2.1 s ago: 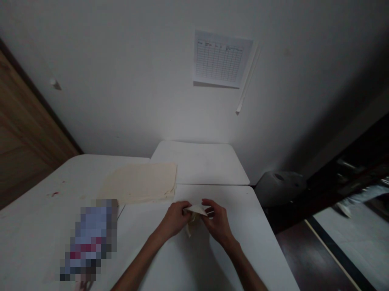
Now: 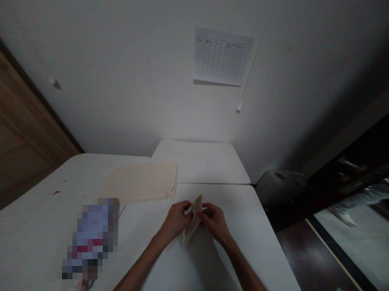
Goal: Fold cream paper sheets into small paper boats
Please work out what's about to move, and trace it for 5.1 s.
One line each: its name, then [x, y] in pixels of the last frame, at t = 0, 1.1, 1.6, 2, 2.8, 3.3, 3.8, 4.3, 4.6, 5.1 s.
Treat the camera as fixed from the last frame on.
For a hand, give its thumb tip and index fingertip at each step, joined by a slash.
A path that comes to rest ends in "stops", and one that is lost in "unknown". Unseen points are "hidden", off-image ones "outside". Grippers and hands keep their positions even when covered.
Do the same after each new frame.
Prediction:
left hand: [190, 214]/[194, 212] [196, 213]/[196, 217] [195, 216]/[196, 218] [196, 214]/[196, 219] [193, 212]/[193, 219] [189, 209]/[188, 210] [186, 209]/[187, 212] [181, 208]/[184, 211] [179, 224]/[191, 215] [186, 223]/[196, 215]
right hand: [198, 211]/[198, 208] [204, 204]/[200, 208] [201, 211]/[200, 206] [201, 214]/[201, 209] [200, 214]/[199, 216] [202, 213]/[201, 210] [202, 217]/[194, 212] [202, 217]/[193, 211] [201, 217]/[192, 211] [207, 218]/[200, 211]

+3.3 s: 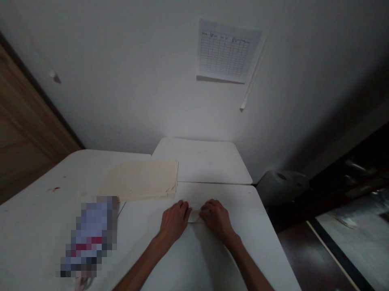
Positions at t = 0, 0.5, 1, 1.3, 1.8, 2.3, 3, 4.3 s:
left hand: [189, 208]/[189, 210] [186, 208]/[188, 211] [181, 208]/[184, 210] [179, 223]/[192, 215] [186, 223]/[197, 215] [195, 216]/[196, 216] [188, 220]/[195, 215] [170, 239]/[175, 228]
right hand: [203, 213]/[202, 210] [203, 216]/[195, 212] [203, 217]/[194, 211] [202, 217]/[193, 210] [208, 218]/[201, 210] [211, 219]/[207, 214] [201, 215]/[200, 217] [201, 219]/[190, 211]

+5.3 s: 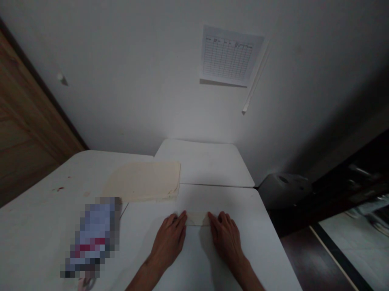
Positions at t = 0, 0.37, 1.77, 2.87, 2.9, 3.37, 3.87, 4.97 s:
left hand: [184, 228]/[189, 216] [188, 222]/[192, 220] [192, 238]/[198, 220] [184, 215]/[187, 211] [184, 214]/[187, 211] [183, 216]/[189, 208] [186, 216]/[186, 208] [180, 210]/[182, 210]
right hand: [215, 224]/[208, 214] [216, 225]/[209, 215] [206, 223]/[201, 216] [205, 224]/[203, 215] [206, 224]/[203, 215] [209, 215]/[205, 215] [210, 213]/[206, 213] [208, 227]/[206, 215]

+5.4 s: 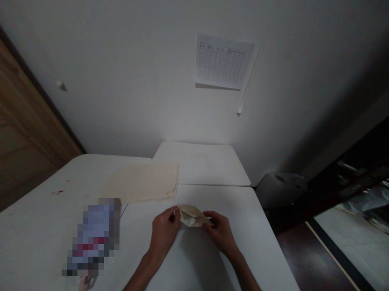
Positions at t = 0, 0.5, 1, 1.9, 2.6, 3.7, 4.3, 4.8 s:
cream paper boat: [192, 217] [193, 216] [195, 215] [196, 220] [193, 223] [184, 212] [187, 216] [186, 219]
left hand: [179, 210]/[182, 209] [179, 211]/[181, 210] [182, 214]/[186, 211] [189, 209]/[189, 205] [188, 218]/[187, 229] [179, 210]/[178, 208] [176, 207]/[177, 209] [176, 210]/[178, 215]
right hand: [205, 225]/[202, 216] [207, 219]/[204, 213] [206, 214]/[204, 213] [202, 212]/[199, 216] [199, 216]/[198, 220] [195, 231]/[192, 233] [202, 229]/[198, 231] [201, 229]/[199, 231]

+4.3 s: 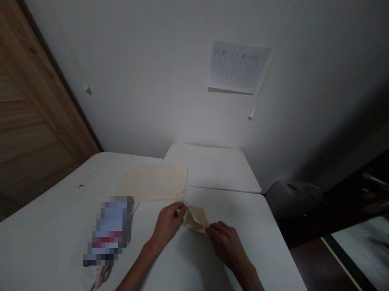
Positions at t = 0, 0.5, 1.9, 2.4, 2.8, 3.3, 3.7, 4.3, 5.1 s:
cream paper boat: [196, 219] [195, 222] [245, 192] [244, 195] [243, 198] stops
cream paper sheet: hidden hidden hidden [155, 181] [155, 180] [185, 206] [202, 215] [203, 216] [206, 226]
left hand: [186, 208]/[186, 210] [186, 212]/[187, 217] [177, 192]/[176, 189] [173, 191]/[174, 187] [171, 189]/[173, 187] [195, 229]/[200, 227] [185, 217]/[186, 207] [177, 208]/[176, 209] [171, 206]/[173, 210]
right hand: [211, 233]/[207, 235] [211, 233]/[208, 236] [254, 205]/[251, 203] [255, 211]/[252, 209] [252, 215]/[250, 208] [214, 210]/[211, 214] [224, 219]/[226, 227] [234, 219]/[233, 222] [249, 217]/[240, 221]

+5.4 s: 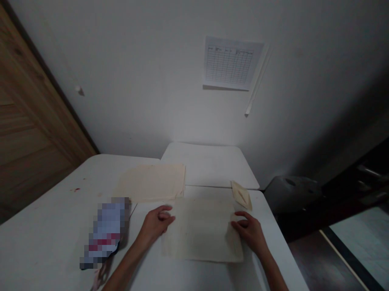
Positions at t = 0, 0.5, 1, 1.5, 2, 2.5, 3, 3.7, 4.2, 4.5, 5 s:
cream paper sheet: [202, 229] [203, 228] [203, 226] [203, 227] [201, 225] [196, 227] [204, 233] [206, 235] [206, 237] stops
left hand: [176, 216]/[174, 213] [177, 214]/[173, 222] [180, 213]/[175, 221] [180, 213]/[175, 219] [187, 215]/[185, 223] [193, 214]/[186, 223] [197, 219]/[197, 226] [193, 209]/[192, 213] stops
right hand: [233, 222]/[233, 216] [234, 219]/[234, 221] [231, 214]/[231, 220] [230, 215]/[231, 221] [218, 224]/[213, 219] [209, 232]/[204, 224] [209, 213]/[210, 205] [206, 217]/[209, 210] [205, 220]/[208, 211] stops

